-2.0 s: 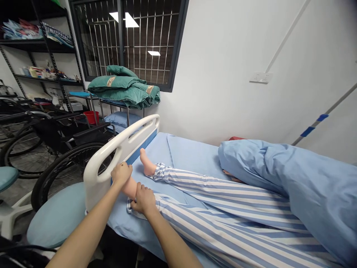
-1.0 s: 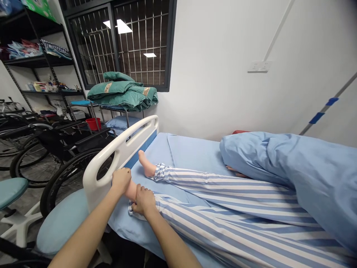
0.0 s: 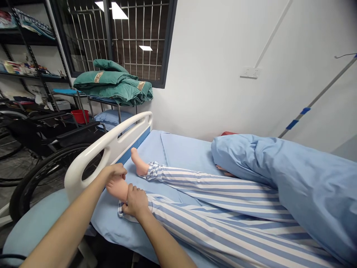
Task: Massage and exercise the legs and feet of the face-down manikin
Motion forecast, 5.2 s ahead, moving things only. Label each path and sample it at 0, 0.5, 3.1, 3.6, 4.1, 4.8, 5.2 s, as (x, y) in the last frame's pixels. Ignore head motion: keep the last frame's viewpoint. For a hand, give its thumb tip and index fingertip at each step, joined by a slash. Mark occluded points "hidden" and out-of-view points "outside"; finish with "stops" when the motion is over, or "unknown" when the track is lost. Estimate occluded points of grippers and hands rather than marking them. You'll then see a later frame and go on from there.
manikin foot: (139, 164) (139, 164) (139, 164) (139, 164) (139, 164) (136, 157) (137, 158)
right hand: (126, 205)/(130, 190) (126, 206)/(129, 190) (125, 205)/(129, 190) (125, 206)/(129, 190) (125, 206)/(130, 189) (136, 168)/(139, 161) (136, 169)/(139, 162)

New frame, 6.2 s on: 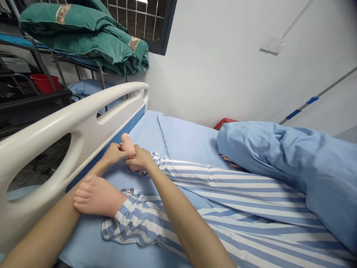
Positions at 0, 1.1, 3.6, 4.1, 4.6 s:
manikin foot: (129, 147) (129, 148) (132, 156) stops
left hand: (132, 154)/(126, 155) (129, 155)/(118, 158) (104, 203)/(106, 187) (102, 204)/(96, 201) (107, 194)/(105, 181)
right hand: (125, 162)/(133, 151) (126, 159)/(134, 152) (108, 230)/(112, 196) (107, 232)/(113, 198) (108, 227)/(114, 196)

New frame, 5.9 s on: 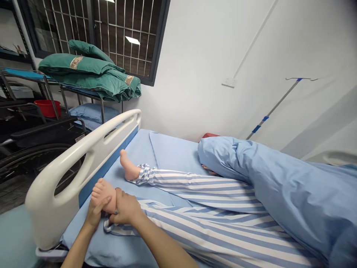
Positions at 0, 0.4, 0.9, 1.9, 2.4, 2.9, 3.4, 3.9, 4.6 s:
left hand: (111, 196)/(109, 188) (109, 200)/(108, 208) (119, 226)/(110, 230) unknown
right hand: (112, 220)/(116, 196) (110, 222)/(116, 196) (133, 201)/(130, 191) (125, 193)/(122, 181) unknown

